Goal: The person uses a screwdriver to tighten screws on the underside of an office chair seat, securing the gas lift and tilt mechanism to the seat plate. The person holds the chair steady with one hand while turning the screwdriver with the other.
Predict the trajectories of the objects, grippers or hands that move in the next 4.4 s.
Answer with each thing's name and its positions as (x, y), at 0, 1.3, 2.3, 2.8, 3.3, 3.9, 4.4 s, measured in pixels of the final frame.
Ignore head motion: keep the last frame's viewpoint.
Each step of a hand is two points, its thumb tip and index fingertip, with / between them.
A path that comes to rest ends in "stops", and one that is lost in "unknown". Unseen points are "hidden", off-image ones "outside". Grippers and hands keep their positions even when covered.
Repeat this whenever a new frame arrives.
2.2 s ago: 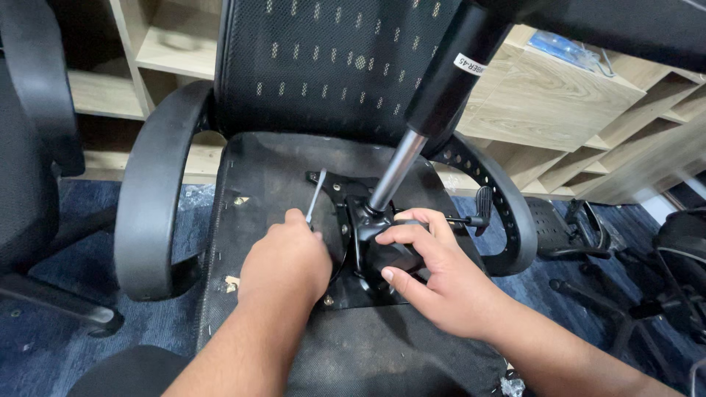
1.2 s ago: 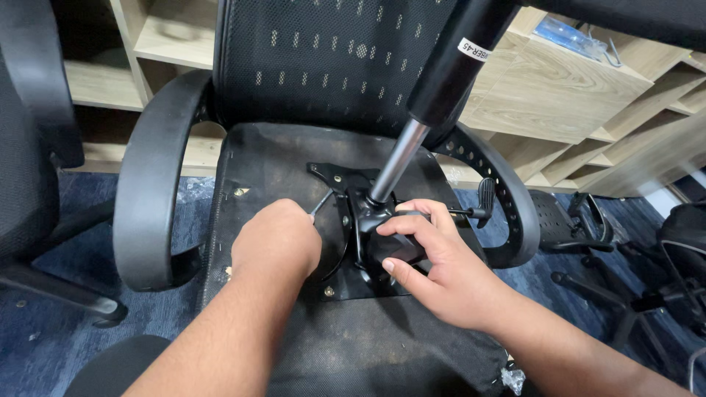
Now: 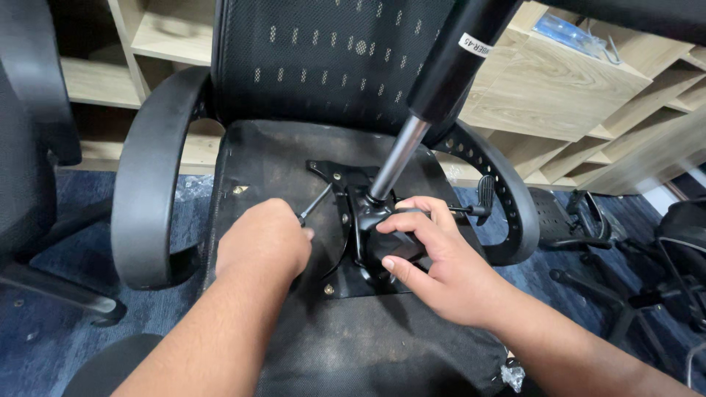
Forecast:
black-handled screwdriver: (306, 213) (315, 208) (306, 202) (293, 192) (302, 200) (344, 204) (384, 208)
left hand: (308, 235)/(285, 232) (295, 234)/(309, 214) (301, 222)/(294, 222) (271, 226)/(261, 183) (276, 232)/(291, 211) (332, 204)/(337, 232) (329, 188)/(346, 233)
right hand: (390, 266)/(384, 231) (390, 267)/(382, 232) (389, 270)/(382, 235) (391, 266)/(383, 232) (394, 265)/(384, 225) (360, 275)/(351, 214) (402, 219)/(411, 188)

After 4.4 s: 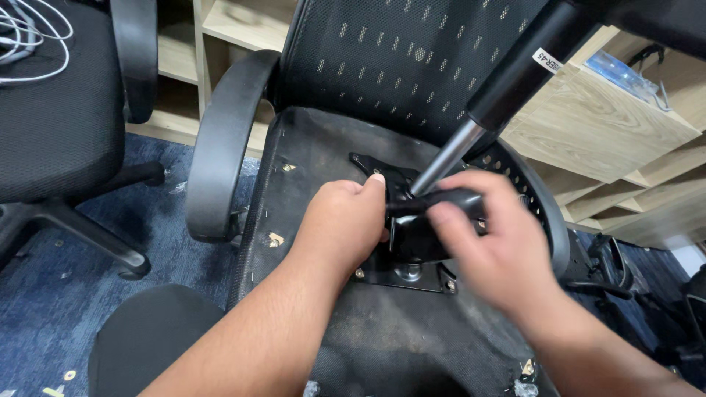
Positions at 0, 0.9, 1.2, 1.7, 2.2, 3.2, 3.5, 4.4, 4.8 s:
black-handled screwdriver: (425, 204) (580, 247) (519, 261) (514, 272) (519, 260) (521, 258) (517, 259) (518, 262) (521, 267)
left hand: (376, 177)/(382, 223) (570, 239)/(555, 239) (599, 345)/(606, 329) (467, 306)/(468, 244) (468, 309)/(472, 246) (464, 302)/(469, 244) (461, 302)/(467, 244) (462, 306)/(466, 247) (464, 310)/(467, 252)
right hand: (441, 217)/(454, 190) (593, 243)/(577, 255) (575, 262)/(561, 263) (570, 273)/(559, 261) (563, 253)/(562, 244) (566, 261)/(563, 246) (560, 244)/(546, 247) (567, 243)/(550, 249) (576, 245)/(555, 242)

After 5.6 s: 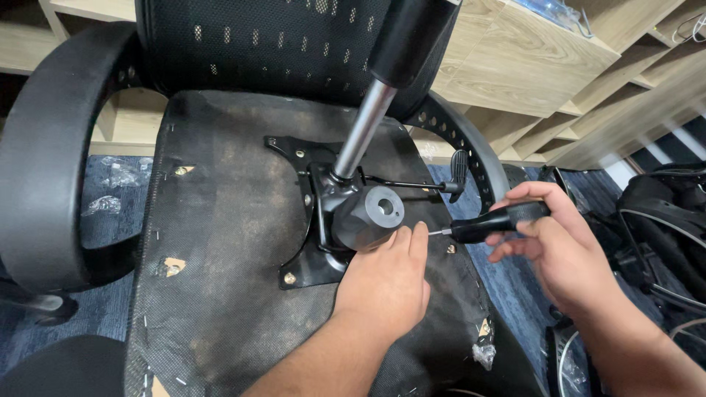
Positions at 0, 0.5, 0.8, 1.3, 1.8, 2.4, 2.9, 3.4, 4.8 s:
right hand: (531, 224)/(517, 201) (522, 217)/(513, 198) (517, 206)/(507, 190) (511, 207)/(496, 184) (522, 210)/(510, 183) (516, 220)/(512, 197) (518, 215)/(510, 201) (528, 188)/(498, 197) (512, 196)/(499, 204)

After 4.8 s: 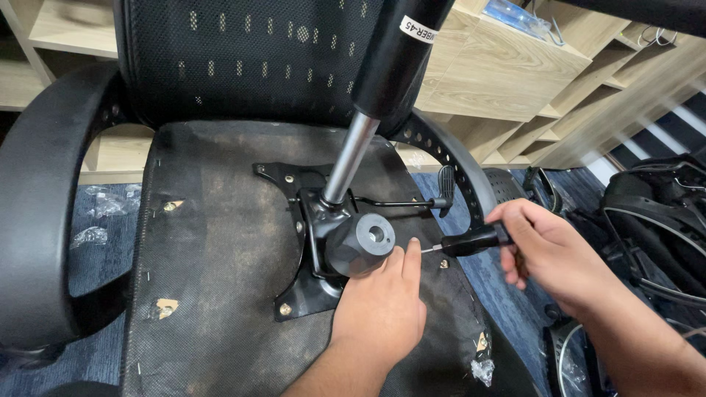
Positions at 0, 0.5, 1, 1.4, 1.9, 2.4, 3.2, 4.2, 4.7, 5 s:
left hand: (415, 302)/(409, 243) (417, 303)/(409, 242) (414, 302)/(407, 243) (414, 299)/(407, 242) (416, 299)/(409, 241) (414, 300)/(407, 242) (414, 299)/(408, 243) (414, 301)/(409, 242) (414, 301)/(409, 249) (412, 302)/(408, 257)
right hand: (501, 210)/(489, 218) (506, 222)/(489, 223) (503, 217)/(486, 218) (500, 224)/(485, 225) (499, 221)/(489, 222) (501, 225)/(490, 217) (506, 210)/(489, 218) (513, 194)/(493, 204) (505, 208)/(495, 206) (519, 239)/(507, 216)

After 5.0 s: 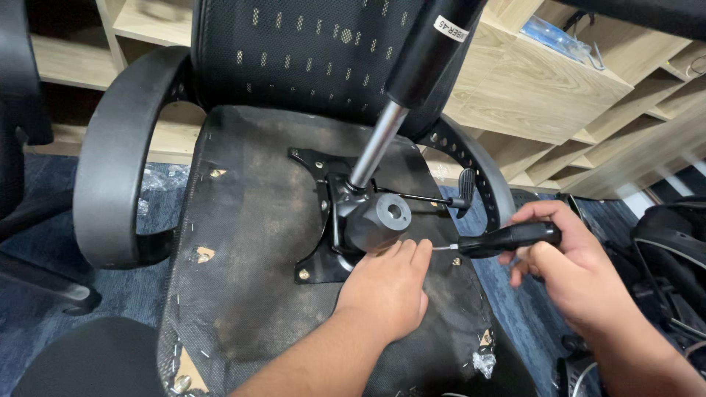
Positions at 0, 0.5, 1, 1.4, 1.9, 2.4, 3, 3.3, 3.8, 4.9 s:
black-handled screwdriver: (480, 243) (483, 256) (480, 259) (479, 259) (478, 259) (479, 263) (477, 260) (476, 258) (478, 258) (477, 265)
right hand: (527, 245)/(518, 223) (530, 261)/(528, 244) (539, 251)/(524, 253) (539, 256)/(523, 251) (538, 242)/(514, 244) (526, 247)/(513, 246) (526, 256)/(514, 251) (529, 270)/(522, 247) (529, 264)/(521, 250) (541, 246)/(513, 250)

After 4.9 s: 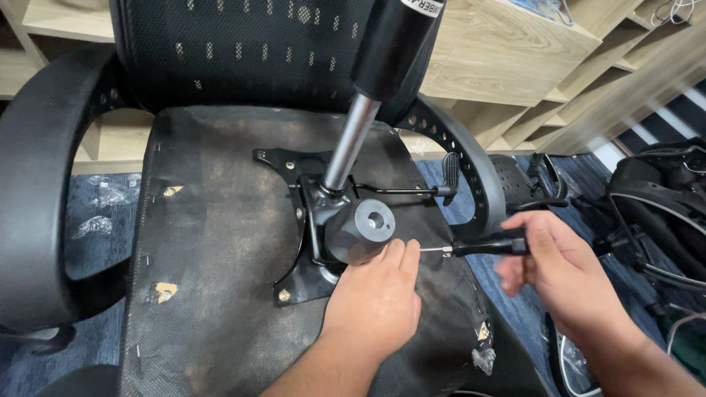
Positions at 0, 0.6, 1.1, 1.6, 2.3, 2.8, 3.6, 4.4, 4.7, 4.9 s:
left hand: (413, 298)/(408, 250) (411, 297)/(405, 259) (412, 296)/(405, 258) (413, 296)/(407, 246) (413, 295)/(409, 256) (411, 296)/(406, 264) (411, 296)/(405, 266) (411, 293)/(407, 254) stops
right hand: (535, 222)/(506, 227) (519, 251)/(503, 243) (521, 248)/(508, 238) (523, 256)/(515, 235) (516, 238)/(502, 235) (521, 253)/(517, 231) (523, 243)/(506, 240) (535, 223)/(510, 225) (526, 247)/(523, 223) (526, 228)/(507, 229)

